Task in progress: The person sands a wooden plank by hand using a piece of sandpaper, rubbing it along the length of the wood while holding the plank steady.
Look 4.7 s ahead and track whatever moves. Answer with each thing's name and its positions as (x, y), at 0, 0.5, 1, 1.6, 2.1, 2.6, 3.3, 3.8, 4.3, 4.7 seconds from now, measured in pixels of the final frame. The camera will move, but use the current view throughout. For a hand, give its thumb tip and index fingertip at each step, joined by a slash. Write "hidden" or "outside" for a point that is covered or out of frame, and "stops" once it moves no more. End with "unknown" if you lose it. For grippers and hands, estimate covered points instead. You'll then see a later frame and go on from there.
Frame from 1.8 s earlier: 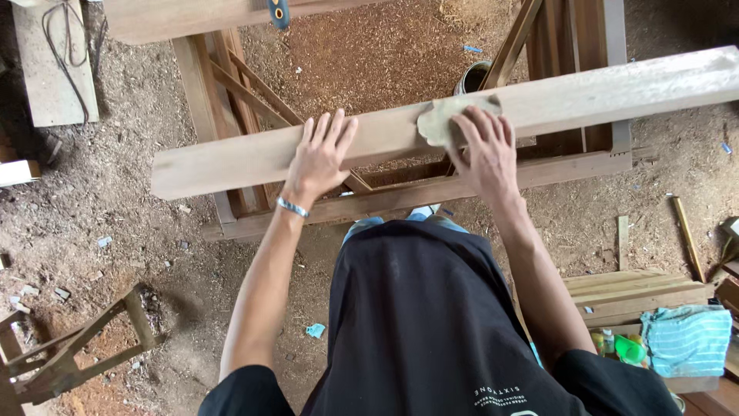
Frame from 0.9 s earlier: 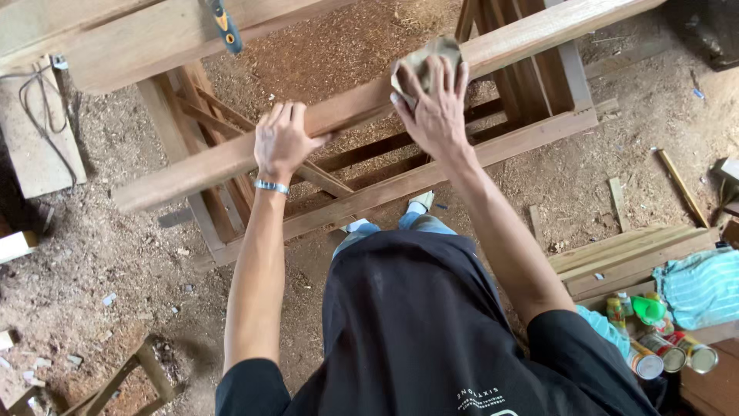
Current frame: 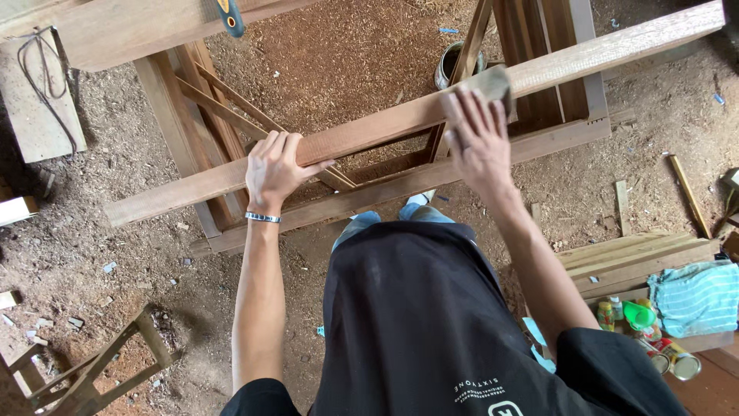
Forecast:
long narrow wooden plank: (411, 117) (422, 115) (419, 116) (427, 108) (424, 112) (405, 117) (378, 120) (367, 124) (380, 121) (396, 120)
folded piece of sandpaper: (480, 95) (497, 90) (492, 87) (519, 70) (502, 77) (482, 80) (494, 75) (483, 79) (502, 75) (506, 87)
left hand: (335, 166)/(297, 144) (330, 158)/(298, 144) (373, 111)/(362, 124) (381, 103)/(367, 120) (379, 106)/(367, 125) (402, 136)/(367, 116) (391, 137)/(360, 112) (389, 137)/(358, 113) (393, 135)/(361, 114) (389, 126)/(360, 119)
right hand: (449, 128)/(454, 92) (464, 126)/(465, 91) (456, 129)/(458, 91) (483, 105)/(478, 73) (466, 111)/(461, 80) (456, 113)/(447, 84) (467, 87)/(468, 60) (461, 96)/(457, 71) (477, 100)/(472, 71) (477, 115)/(473, 87)

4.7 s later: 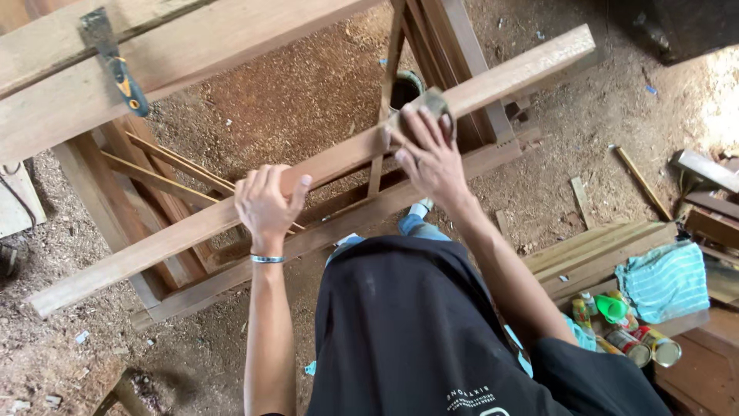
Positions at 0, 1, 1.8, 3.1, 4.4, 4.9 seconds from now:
long narrow wooden plank: (320, 168) (329, 166) (333, 163) stops
folded piece of sandpaper: (420, 121) (463, 92) (520, 50) (540, 56) (557, 44) (573, 36)
left hand: (311, 175)/(286, 171) (396, 146)/(357, 135) (388, 140)/(348, 140) stops
right hand: (398, 152)/(390, 125) (444, 130)/(431, 104) (494, 76)/(487, 51) (526, 84)/(511, 64) (524, 67)/(518, 43) (553, 61)/(543, 40)

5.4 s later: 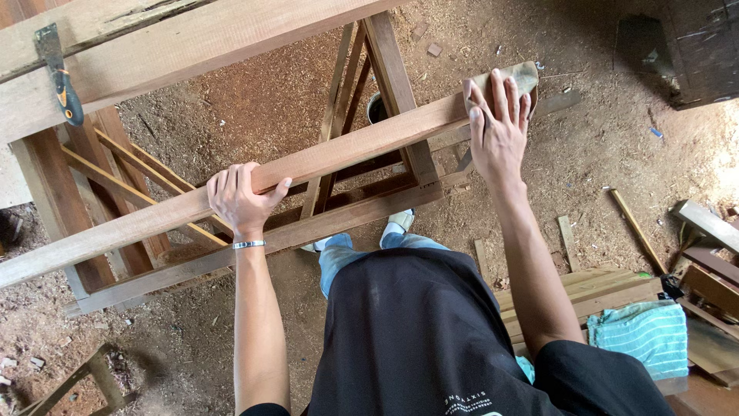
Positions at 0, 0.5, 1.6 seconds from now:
long narrow wooden plank: (236, 192) (232, 192) (221, 195)
folded piece of sandpaper: (502, 90) (493, 102) (315, 153)
left hand: (292, 176)/(256, 170) (289, 177)/(255, 174) (270, 204)/(228, 163)
right hand: (478, 110)/(476, 85) (467, 113)/(477, 86) (301, 188)/(296, 157)

